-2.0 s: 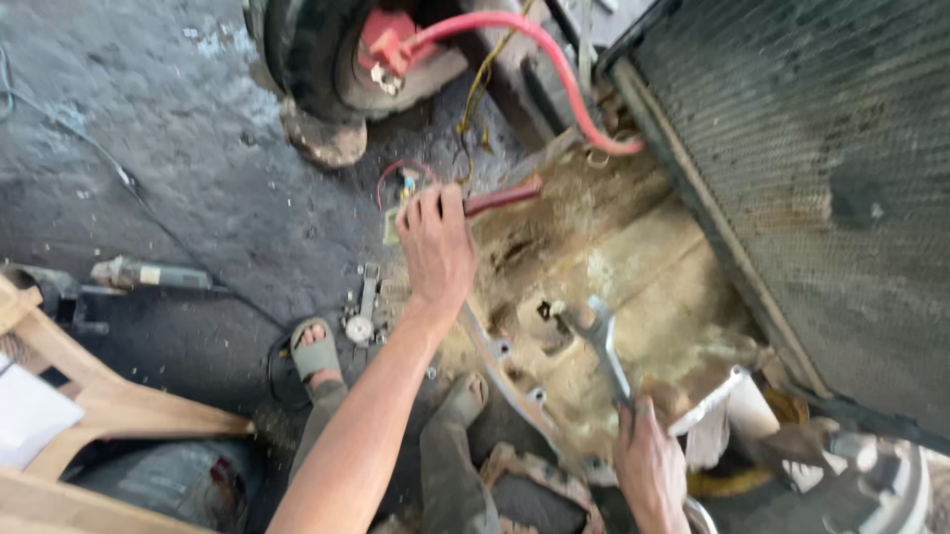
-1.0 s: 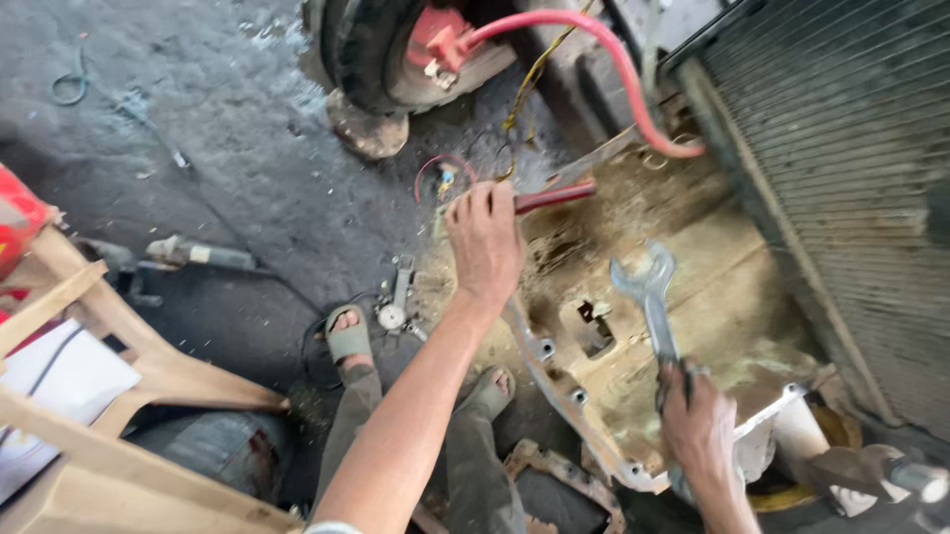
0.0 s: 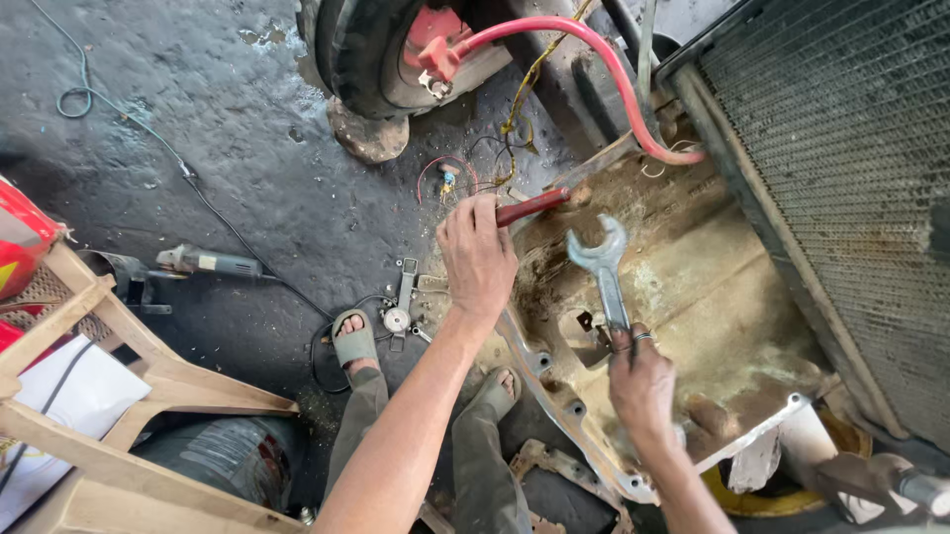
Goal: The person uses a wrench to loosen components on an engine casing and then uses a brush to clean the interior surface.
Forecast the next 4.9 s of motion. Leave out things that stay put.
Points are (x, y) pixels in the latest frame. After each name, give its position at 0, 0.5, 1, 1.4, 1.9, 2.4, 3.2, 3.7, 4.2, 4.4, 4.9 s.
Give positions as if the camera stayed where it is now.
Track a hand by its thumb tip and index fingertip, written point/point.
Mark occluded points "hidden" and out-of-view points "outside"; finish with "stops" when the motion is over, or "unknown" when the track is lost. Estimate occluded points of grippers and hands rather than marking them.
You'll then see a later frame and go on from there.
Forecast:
large steel open-ended wrench: (620, 326) (587, 337) (591, 319) (586, 346) (592, 345) (610, 366) (580, 391) (615, 393) (653, 498) (685, 500) (665, 501)
paintbrush with red handle: (506, 215) (493, 217) (495, 211) (490, 212) (495, 206) (488, 213) (489, 210) (488, 208) (492, 195) stops
left hand: (501, 228)/(493, 198) (495, 225)/(485, 196) (497, 220)/(490, 197) (491, 224)/(484, 195) (496, 217)/(488, 191) (492, 221)/(484, 196) (494, 220)/(485, 195) (493, 215)/(485, 194) (497, 203)/(492, 188) (501, 199)/(496, 187) (494, 204)/(490, 189)
right hand: (624, 340)/(624, 345) (582, 336)/(591, 336) (586, 324)/(587, 332) (578, 336)/(584, 341) (590, 347)/(589, 376) (615, 367)/(613, 379) (576, 381)/(587, 412) (615, 391)/(614, 420) (644, 490)/(654, 498) (685, 498)/(690, 507) (669, 503)/(673, 502)

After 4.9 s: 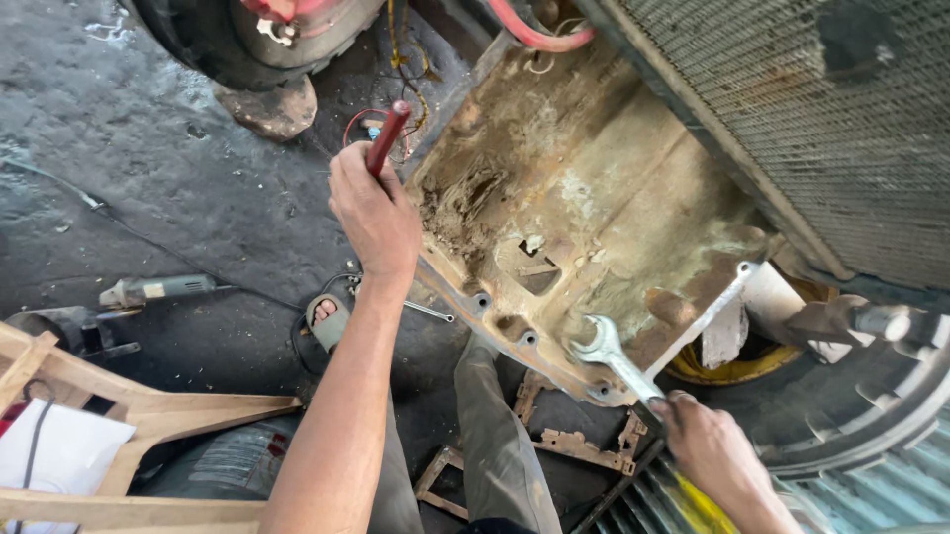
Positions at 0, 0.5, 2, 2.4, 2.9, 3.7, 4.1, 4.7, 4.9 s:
large steel open-ended wrench: (662, 405) (690, 383) (664, 444) (642, 442) (693, 405) (709, 433) (677, 408) (673, 405) (598, 425)
paintbrush with red handle: (376, 157) (375, 160) (369, 162) (366, 158) (369, 161) (378, 167) (378, 160) (367, 160) (353, 158)
left hand: (385, 163)/(372, 148) (384, 160)/(371, 150) (380, 162)/(362, 148) (376, 163)/(360, 149) (380, 170)/(356, 149) (390, 173)/(363, 153) (385, 162)/(367, 150) (378, 166)/(359, 152) (363, 161)/(342, 146)
right hand: (665, 407)/(670, 403) (701, 405)/(697, 373) (677, 482)/(695, 445) (681, 508)/(646, 412) (744, 468)/(714, 386) (729, 488)/(728, 399) (683, 433)/(689, 399) (686, 415)/(633, 425) (636, 419)/(589, 430)

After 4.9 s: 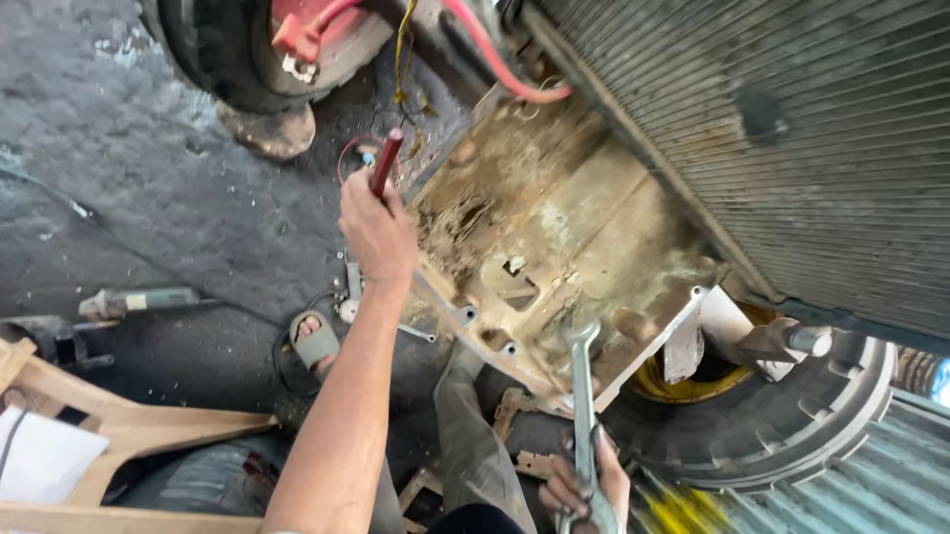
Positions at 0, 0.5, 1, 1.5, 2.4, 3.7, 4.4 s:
large steel open-ended wrench: (583, 430) (595, 451) (634, 430) (681, 424) (696, 411) (634, 411) (587, 440)
right hand: (617, 426)/(576, 435) (617, 436)/(583, 450) (649, 446)/(611, 459) (672, 444)/(625, 445) (684, 446)/(636, 428) (638, 431)/(596, 433) (596, 423)/(569, 445)

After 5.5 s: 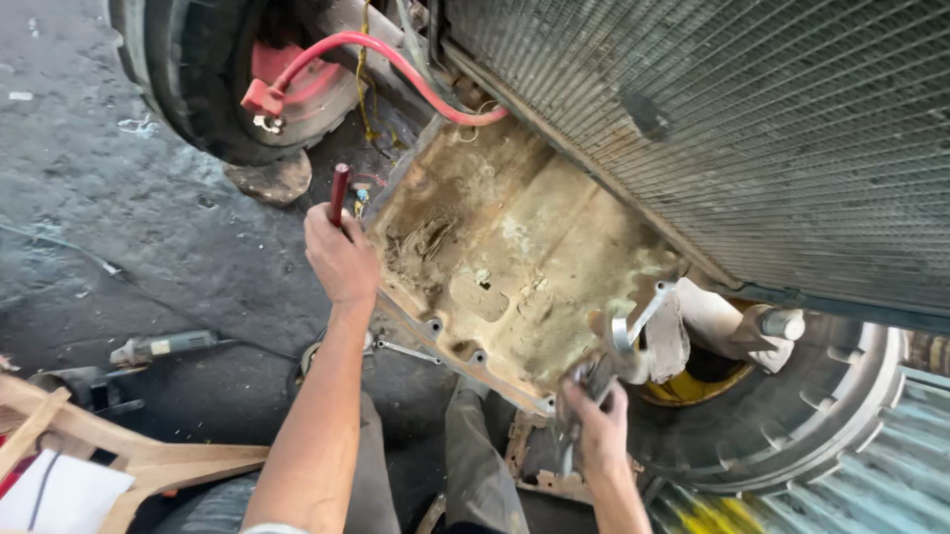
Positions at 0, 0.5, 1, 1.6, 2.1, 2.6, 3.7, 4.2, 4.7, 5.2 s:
large steel open-ended wrench: (597, 389) (629, 296) (627, 293) (667, 332) (625, 344) (621, 342) (681, 369) (692, 355) (670, 357) (650, 353)
right hand: (568, 385)/(575, 382) (611, 281)/(604, 288) (625, 291)/(625, 294) (643, 319)/(631, 317) (650, 351)/(628, 335) (633, 344)/(620, 328) (700, 345)/(699, 326) (709, 337)/(687, 317) (693, 372)/(670, 350) (643, 379)/(641, 349)

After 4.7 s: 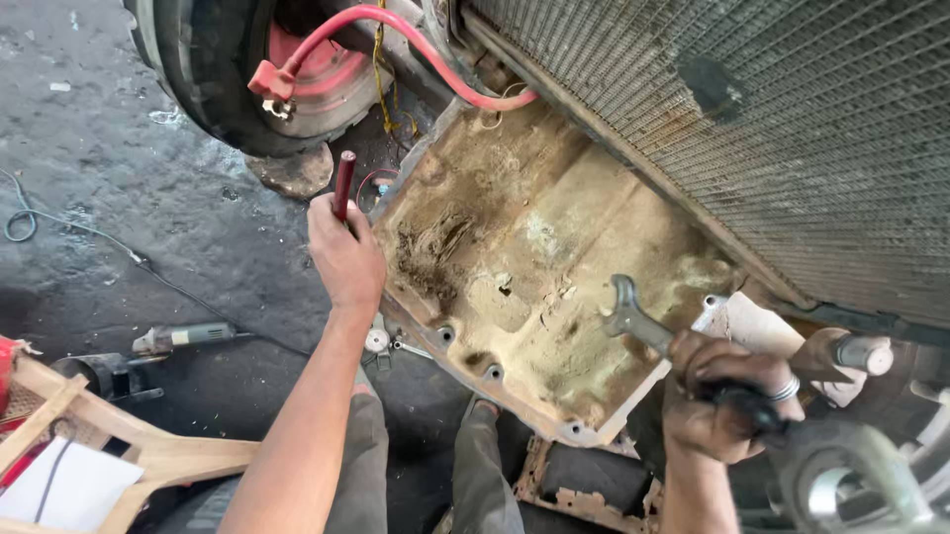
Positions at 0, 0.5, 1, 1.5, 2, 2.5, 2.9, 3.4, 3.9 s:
large steel open-ended wrench: (727, 390) (703, 383) (706, 324) (703, 316) (721, 334) (761, 343) (765, 339) (744, 327) (707, 330)
right hand: (758, 411)/(728, 381) (694, 414)/(691, 377) (737, 296)/(722, 300) (737, 287)/(731, 291) (754, 300)/(789, 289) (793, 337)/(755, 332) (787, 330)/(760, 323) (807, 330)/(798, 311) (760, 314)/(749, 308)

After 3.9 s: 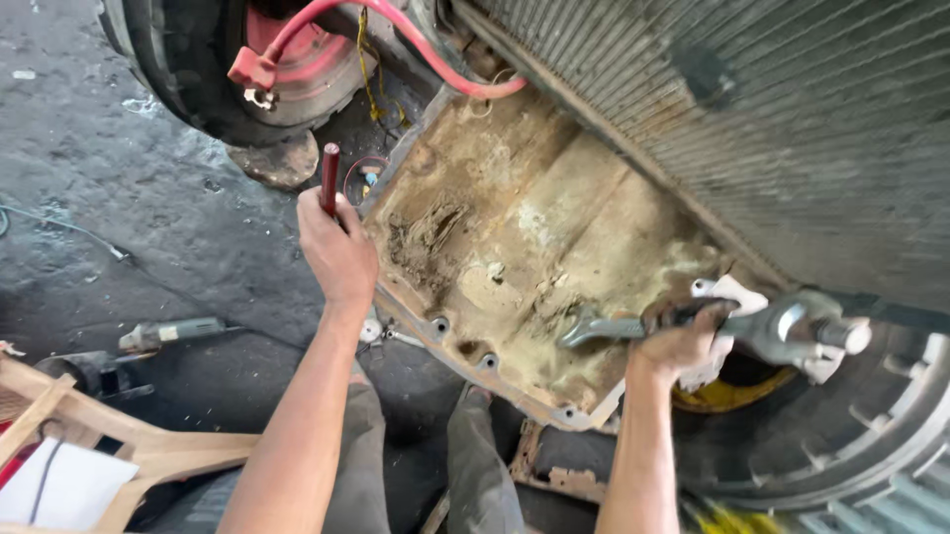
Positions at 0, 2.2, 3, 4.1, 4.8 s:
large steel open-ended wrench: (686, 322) hidden (256, 302) stops
paintbrush with red handle: (328, 202) hidden (575, 427) (658, 341) (664, 339)
right hand: (735, 303)/(725, 298) (304, 314)/(312, 279) (579, 444)/(571, 422) (659, 344)/(660, 341) (661, 335)/(660, 332)

